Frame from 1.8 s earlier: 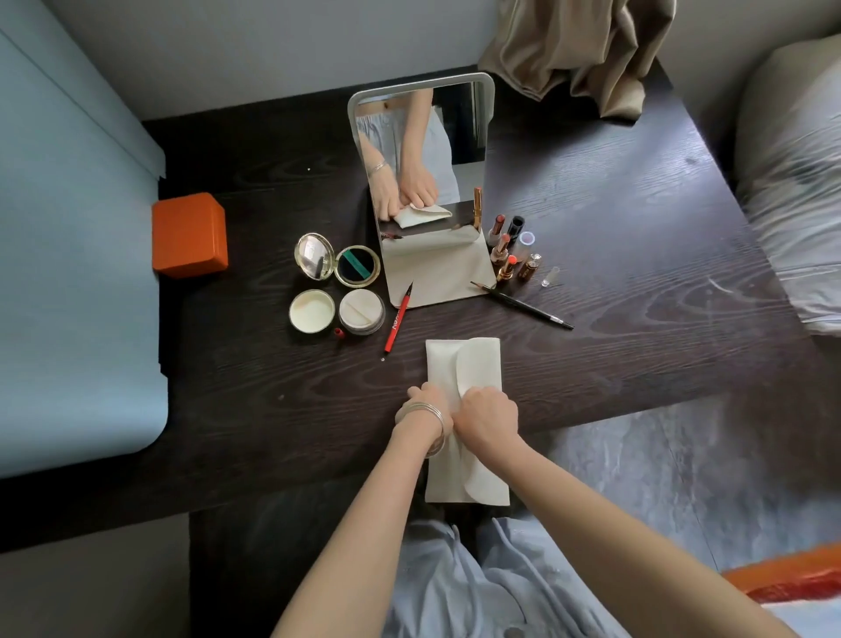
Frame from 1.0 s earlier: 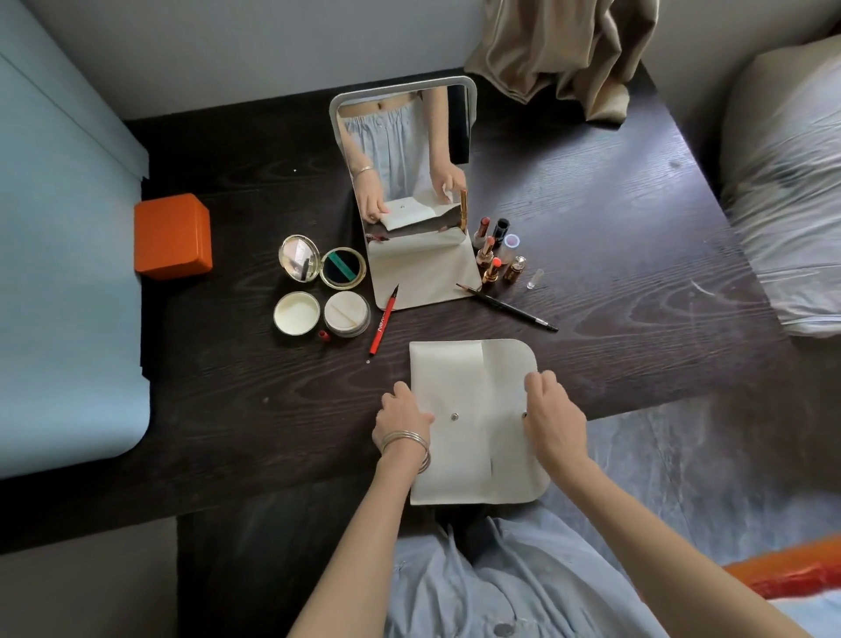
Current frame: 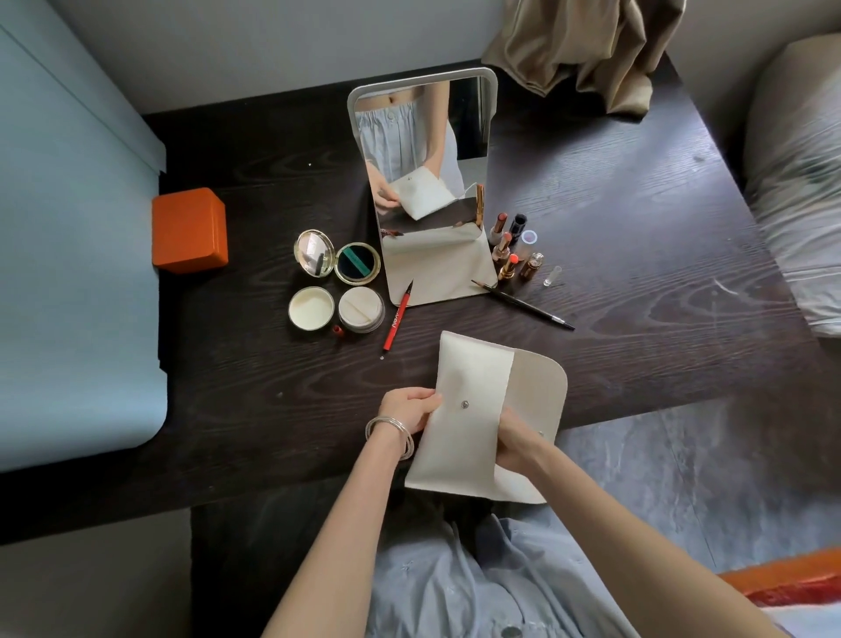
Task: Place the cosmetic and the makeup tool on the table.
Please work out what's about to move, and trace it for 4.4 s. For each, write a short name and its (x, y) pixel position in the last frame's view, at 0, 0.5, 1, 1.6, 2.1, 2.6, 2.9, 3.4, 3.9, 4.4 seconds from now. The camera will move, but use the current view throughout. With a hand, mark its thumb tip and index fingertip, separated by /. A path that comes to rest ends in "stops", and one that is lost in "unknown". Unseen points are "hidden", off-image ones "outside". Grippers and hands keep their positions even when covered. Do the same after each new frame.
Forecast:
white snap-flap pouch: (480, 416) (495, 418) (500, 407) (472, 390) stops
bunch of makeup brushes: hidden hidden (504, 448) (582, 453) (509, 381) (504, 386) (503, 386) (505, 415) (474, 403) (474, 395)
left hand: (440, 401)/(440, 396) (454, 389)/(456, 385) (448, 367)/(460, 369) (458, 329)/(466, 327) (413, 369)/(412, 352) (400, 387)/(395, 363) (404, 393)/(394, 362) (457, 383)/(509, 345) (451, 411)/(448, 402) (497, 442)/(495, 434)
right hand: (456, 402)/(445, 403) (470, 399)/(463, 406) (480, 392)/(480, 399) (554, 449)/(555, 453) (498, 384)/(497, 386) (493, 386)/(491, 386) (492, 385)/(490, 386) (475, 412)/(473, 410) (477, 357)/(457, 412) (457, 399)/(439, 375)

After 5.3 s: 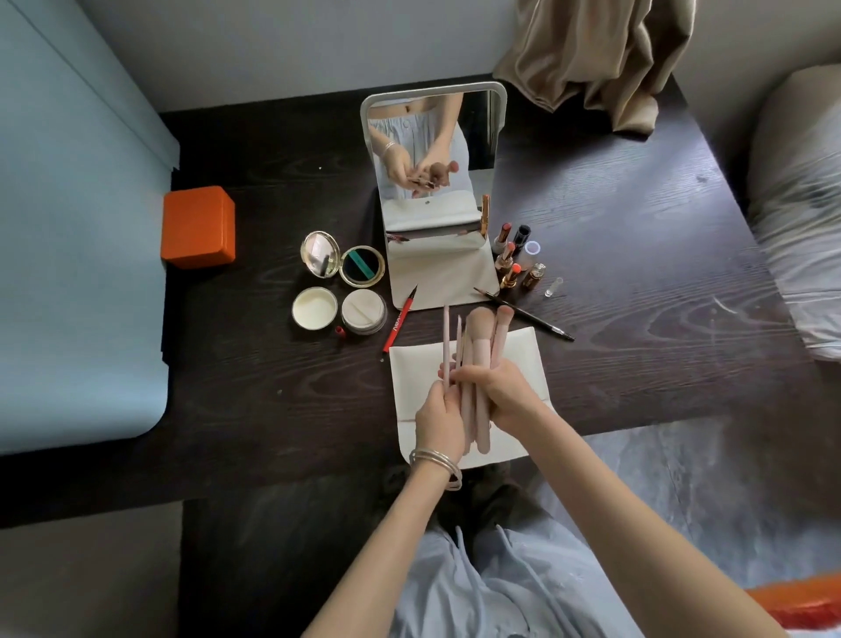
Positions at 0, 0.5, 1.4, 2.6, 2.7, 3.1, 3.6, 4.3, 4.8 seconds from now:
bunch of makeup brushes: (476, 378) (459, 395) (439, 387) (455, 388) (457, 388) (458, 389) (459, 392) (468, 392) (468, 392)
left hand: (450, 376)/(461, 391) (437, 400)/(439, 423) (416, 410)/(414, 413) (421, 400)/(409, 401) (422, 400)/(410, 400) (422, 402)/(408, 402) (419, 400)/(408, 397) stops
right hand: (450, 377)/(447, 368) (432, 397)/(439, 395) (420, 390)/(435, 386) (432, 383)/(448, 384) (435, 387)/(449, 386) stops

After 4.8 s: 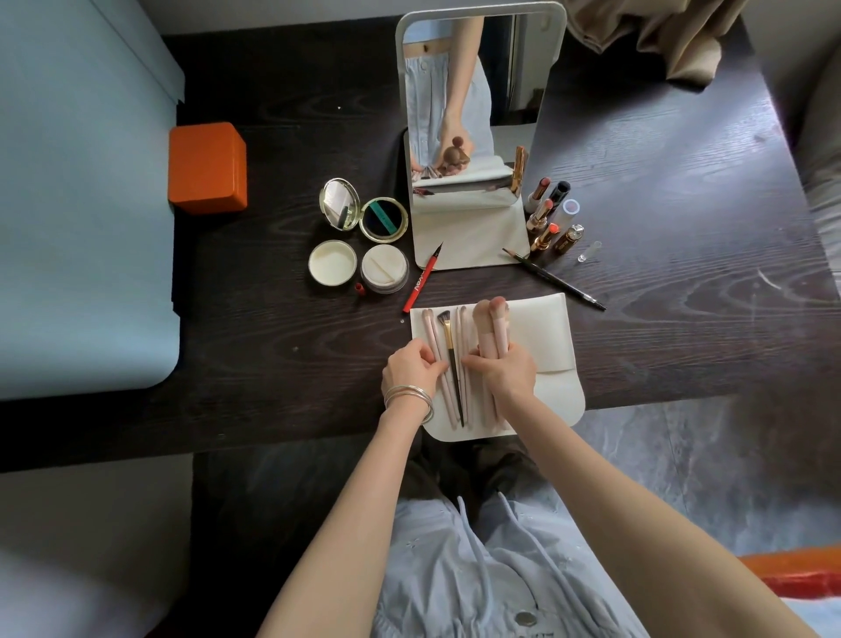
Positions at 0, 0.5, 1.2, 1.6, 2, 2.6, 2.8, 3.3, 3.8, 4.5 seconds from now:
bunch of makeup brushes: (491, 358) (500, 358) (507, 358) (508, 358) (512, 355) (521, 354) (517, 353) (520, 357) (525, 356) (537, 358)
left hand: (445, 358)/(435, 358) (434, 355)/(423, 354) (437, 359)/(424, 354) (440, 363)/(430, 355) (441, 363)/(430, 356) (443, 366)/(434, 355) (443, 365)/(435, 356) (443, 365)/(436, 356) (439, 362)/(430, 355) (521, 367)/(523, 352)
right hand: (462, 354)/(477, 354) (477, 355)/(490, 351) (485, 351)/(498, 349) (482, 350)/(497, 350) (487, 348)/(495, 346) (499, 349)/(508, 345) (498, 350)/(506, 345) (498, 350)/(511, 350) (503, 345)/(522, 343) (517, 347)/(514, 344)

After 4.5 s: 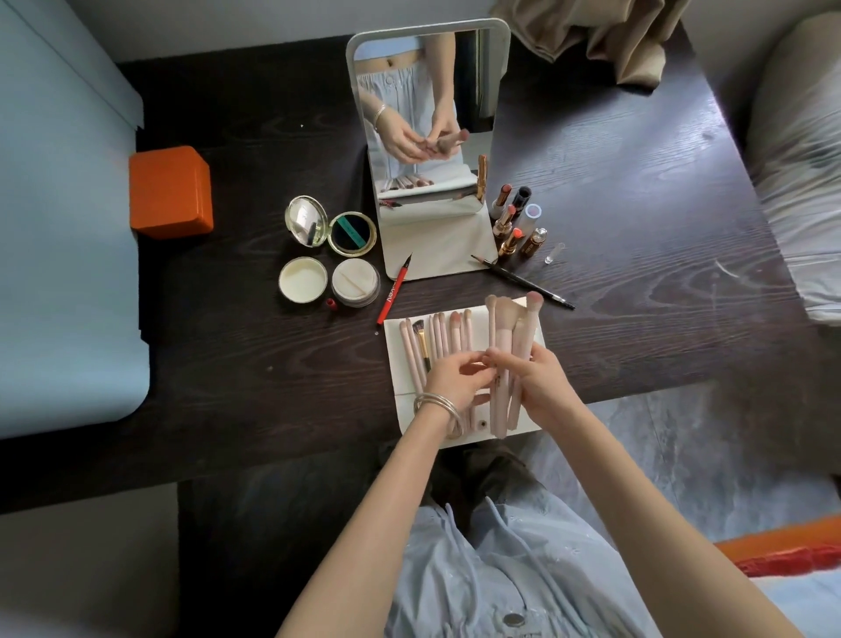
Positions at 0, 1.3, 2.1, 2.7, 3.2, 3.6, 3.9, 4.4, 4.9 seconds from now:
bunch of makeup brushes: (509, 360) (505, 356) (506, 359) (523, 366) (509, 362) (511, 360) (509, 361) (521, 353) (524, 368)
left hand: (494, 371)/(496, 355) (456, 377)/(458, 375) (461, 372)/(463, 370) (507, 370)/(497, 364) (479, 375)/(483, 366) (475, 374)/(480, 367) (477, 373)/(480, 365) (523, 358)/(513, 359) (495, 377)/(497, 368)
right hand: (489, 352)/(486, 349) (476, 353)/(492, 355) (474, 352)/(494, 356) (500, 349)/(504, 351) (496, 344)/(493, 356) (495, 341)/(505, 349) (493, 343)/(505, 351) (517, 335)/(501, 331) (512, 349)/(512, 350)

